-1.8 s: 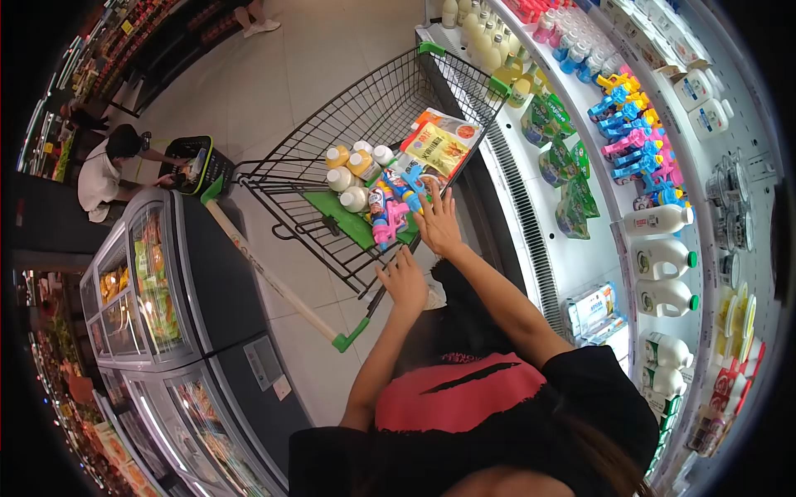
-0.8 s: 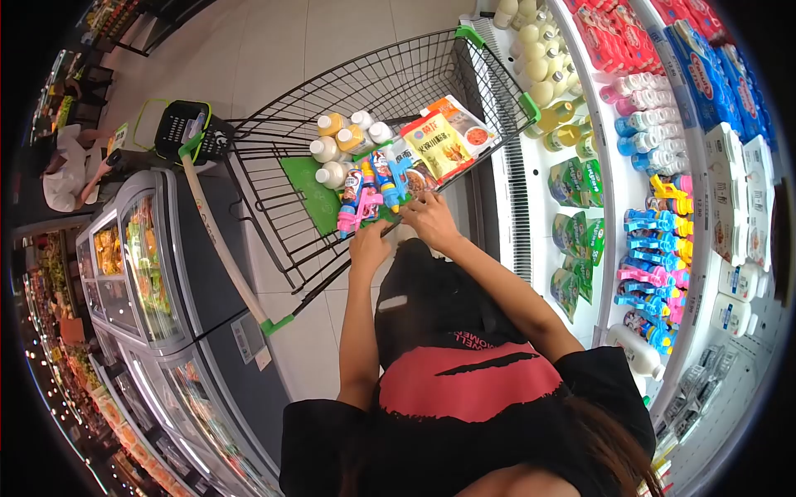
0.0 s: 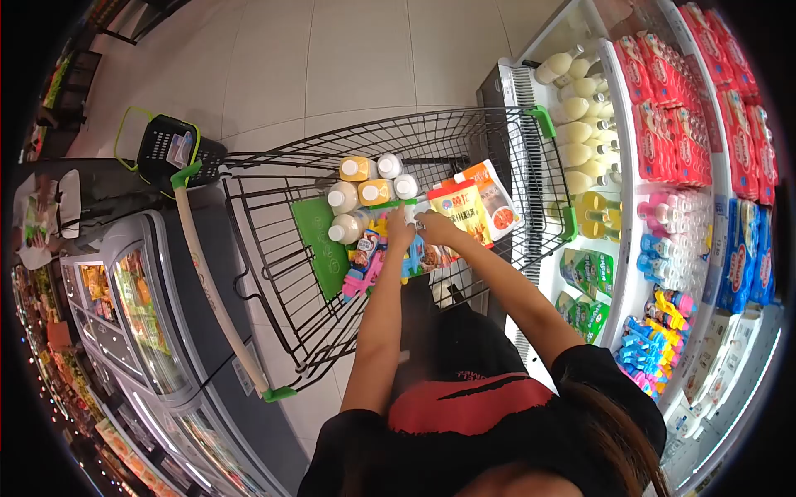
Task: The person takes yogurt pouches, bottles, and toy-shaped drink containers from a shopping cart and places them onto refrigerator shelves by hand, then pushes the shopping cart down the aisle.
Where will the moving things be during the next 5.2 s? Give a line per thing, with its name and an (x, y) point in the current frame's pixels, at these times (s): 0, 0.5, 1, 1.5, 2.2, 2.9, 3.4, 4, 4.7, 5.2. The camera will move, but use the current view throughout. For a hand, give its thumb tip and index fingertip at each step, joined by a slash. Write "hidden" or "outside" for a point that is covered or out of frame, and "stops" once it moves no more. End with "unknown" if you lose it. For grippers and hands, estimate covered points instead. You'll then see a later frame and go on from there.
white yogurt bottle with blue label: (405, 189) (407, 197) (412, 194) (494, 184) (623, 318) (690, 391) (690, 393) hidden hidden hidden
left hand: (411, 225)/(402, 202) (405, 214)/(394, 191) (426, 214)/(404, 180) (537, 280)/(524, 215) (645, 425)/(657, 394) (679, 433)/(690, 425) (668, 436)/(685, 430) (534, 336)/(537, 328) (395, 210)/(384, 187) (395, 205)/(382, 185)
right hand: (415, 238)/(416, 227) (399, 192)/(394, 184) (419, 196)/(416, 177) (614, 237)/(606, 212) (643, 439)/(663, 427) (668, 446)/(678, 446) (668, 439)/(676, 439) (543, 321)/(538, 314) (385, 179)/(378, 164) (396, 171)/(387, 159)

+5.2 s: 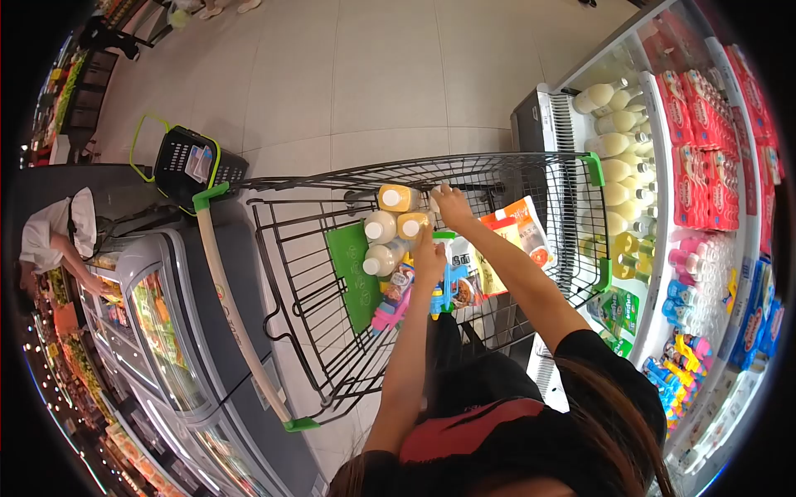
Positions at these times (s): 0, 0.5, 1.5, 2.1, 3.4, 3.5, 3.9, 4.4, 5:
wire shopping cart with green trim: (404, 258) (404, 258) (404, 258) (404, 258) (404, 258) (404, 258) (404, 258) (440, 273) (440, 268)
white yogurt bottle with blue label: (439, 203) (493, 248) (662, 438) (667, 480) (680, 460) stops
left hand: (441, 244)/(429, 222) (467, 264)/(471, 230) (638, 494)/(664, 462) outside/(665, 493) (654, 479)/(670, 475) (638, 478)/(653, 474) (484, 417)/(485, 406) (415, 388)/(413, 379) (420, 386)/(420, 384)
right hand: (442, 207)/(433, 193) (553, 244)/(552, 230) (639, 495)/(654, 477) outside outside (640, 491)/outside (528, 447)/(537, 436) (431, 393)/(441, 379) (433, 380)/(440, 373)

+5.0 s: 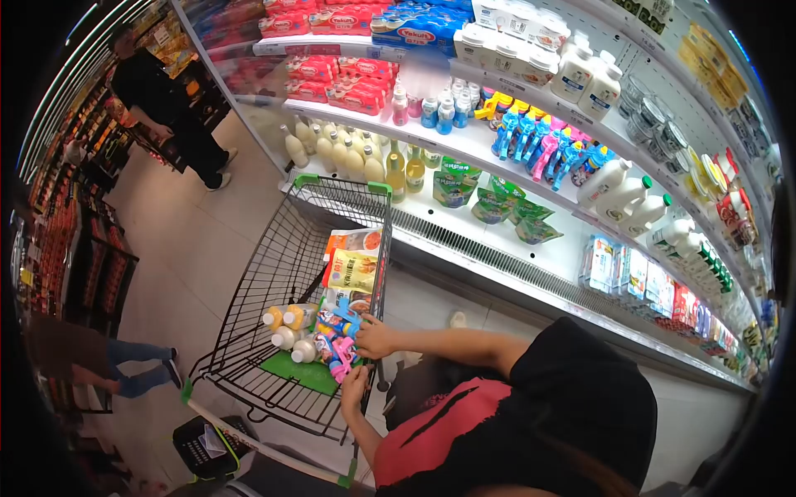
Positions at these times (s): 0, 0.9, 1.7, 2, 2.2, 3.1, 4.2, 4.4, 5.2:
pink toy-gun drink bottle: (338, 354) (338, 354) (338, 354) (338, 354) (338, 354) (338, 341) (304, 306) (312, 266) (395, 177)
left hand: (364, 366)/(372, 367) (365, 365)/(372, 367) (364, 364)/(368, 364) (368, 365)/(369, 364) (338, 395)/(322, 391) (355, 354)/(352, 351) (324, 330)/(322, 330) (335, 283)/(339, 278) (425, 192)/(423, 190)
right hand: (358, 352)/(362, 346) (360, 349)/(364, 342) (359, 349)/(362, 341) (361, 343)/(362, 339) (365, 334)/(368, 331) (355, 336)/(351, 335) (325, 305)/(330, 300) (339, 278)/(342, 280) (432, 193)/(429, 190)

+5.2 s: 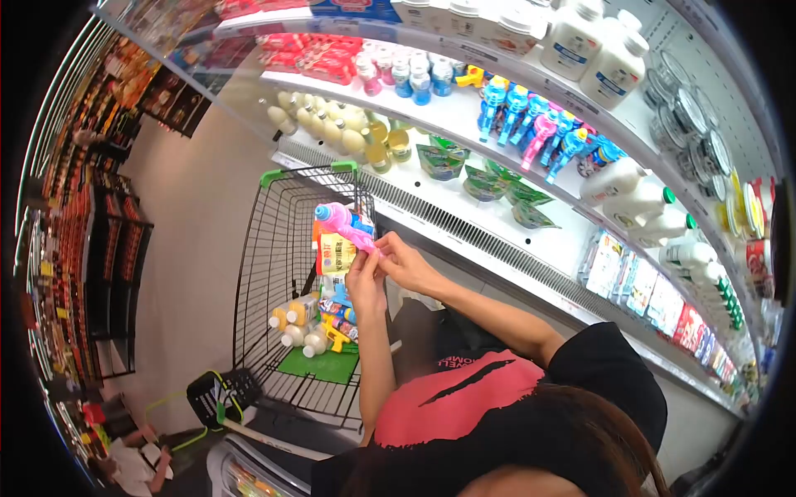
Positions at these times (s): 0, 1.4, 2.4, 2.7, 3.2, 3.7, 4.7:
pink toy-gun drink bottle: (345, 227) (467, 98) stops
blue toy-gun drink bottle: (338, 302) hidden (337, 303) (341, 303) (337, 305) (287, 284) (454, 174)
left hand: (374, 249)/(375, 241) (454, 127)/(451, 124) (351, 310)/(353, 307) (362, 308)/(364, 307) (347, 309)/(354, 308) (297, 287)/(304, 283) (459, 224)/(456, 206)
right hand: (380, 257)/(379, 247) (451, 148)/(462, 135) (340, 299)/(337, 293) (334, 293)/(331, 285) (327, 300)/(329, 298) (305, 285)/(318, 282) (463, 232)/(462, 214)

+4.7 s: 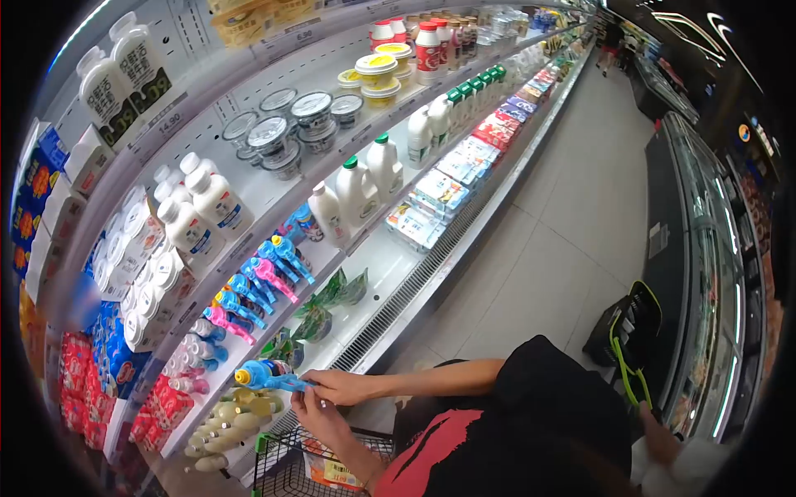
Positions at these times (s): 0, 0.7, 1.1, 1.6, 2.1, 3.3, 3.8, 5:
blue toy-gun drink bottle: (270, 375) (297, 329) (309, 320) (329, 275) (305, 235) stops
left hand: (305, 389)/(295, 383) (329, 358)/(323, 349) (339, 350)/(335, 343) (351, 304)/(349, 297) (324, 254)/(320, 251) (328, 258)/(332, 258) (351, 358)/(349, 355) (426, 491)/(433, 492)
right hand: (312, 388)/(301, 381) (339, 357)/(330, 352) (351, 348)/(345, 343) (358, 303)/(350, 299) (326, 253)/(320, 250) (333, 263)/(332, 252) (358, 366)/(346, 359) (422, 489)/(424, 487)

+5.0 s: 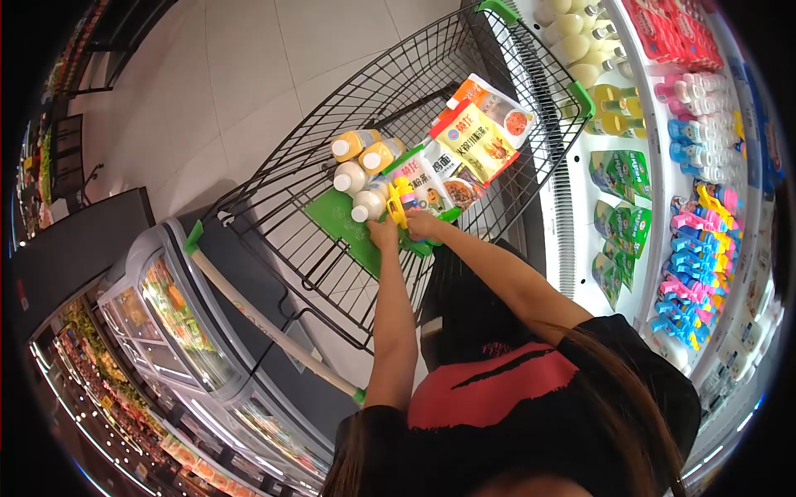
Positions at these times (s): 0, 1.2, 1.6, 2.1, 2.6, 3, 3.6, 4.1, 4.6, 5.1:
wire shopping cart with green trim: (392, 174) (392, 174) (392, 174) (392, 174) (392, 174) (392, 174) (410, 166) (404, 182) (411, 197) (438, 230)
yellow toy-gun drink bottle: (402, 203) (640, 210) (713, 231) (714, 206) (711, 206) (704, 211) stops
left hand: (387, 215)/(377, 217) (592, 226)/(589, 208) (676, 226)/(676, 215) (683, 204)/(684, 194) (686, 204)/(687, 192) (626, 205)/(627, 187) (426, 323)/(410, 315) (414, 367)/(405, 354) (343, 362)/(334, 344) (384, 395)/(375, 379)
right hand: (403, 226)/(400, 225) (597, 233)/(598, 227) (673, 246)/(684, 238) (681, 218)/(690, 213) (676, 213)/(685, 206) (630, 235)/(639, 222) (456, 323)/(456, 306) (454, 320)/(458, 312) (363, 405)/(366, 392) (410, 424)/(406, 419)

